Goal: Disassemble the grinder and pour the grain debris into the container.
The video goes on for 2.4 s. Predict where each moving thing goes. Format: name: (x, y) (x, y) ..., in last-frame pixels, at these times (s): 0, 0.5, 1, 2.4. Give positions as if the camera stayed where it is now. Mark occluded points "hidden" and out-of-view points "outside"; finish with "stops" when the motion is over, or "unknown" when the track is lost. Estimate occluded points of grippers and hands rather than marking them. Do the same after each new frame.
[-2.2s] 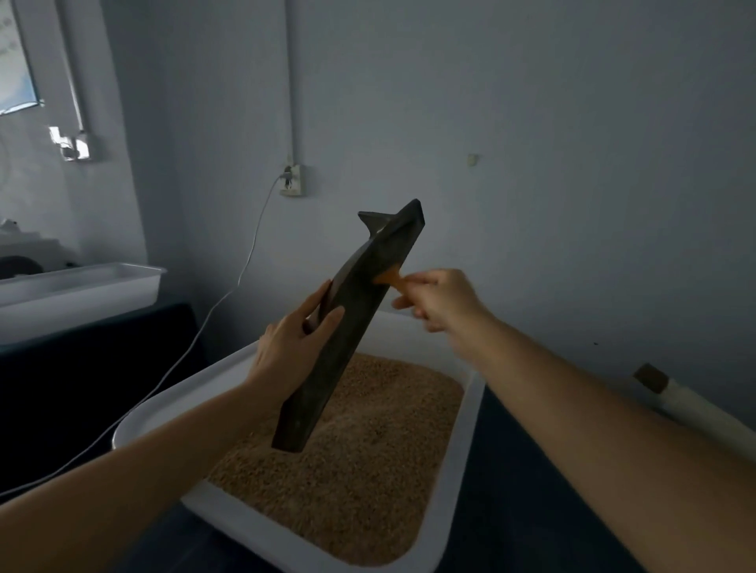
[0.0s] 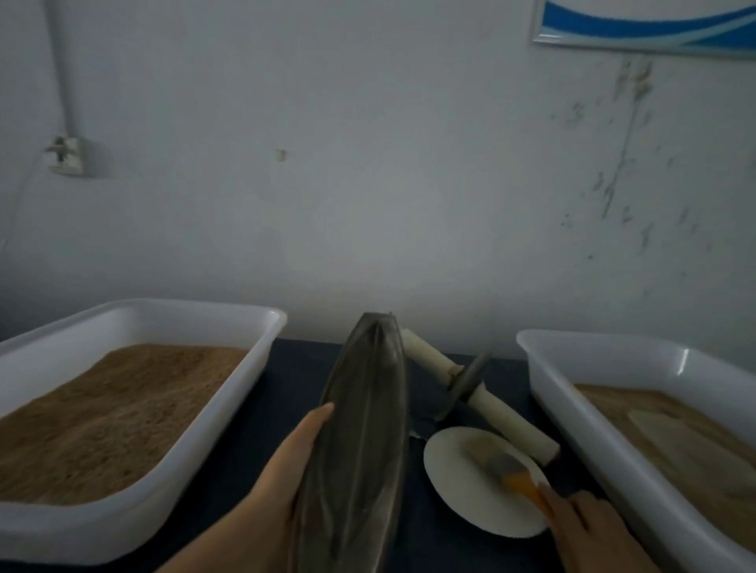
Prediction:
boat-shaped metal grinder trough: hidden hidden (368, 446) (368, 466)
grinding wheel with wrapped axle handle: (468, 386) (468, 386) (475, 391) (398, 406)

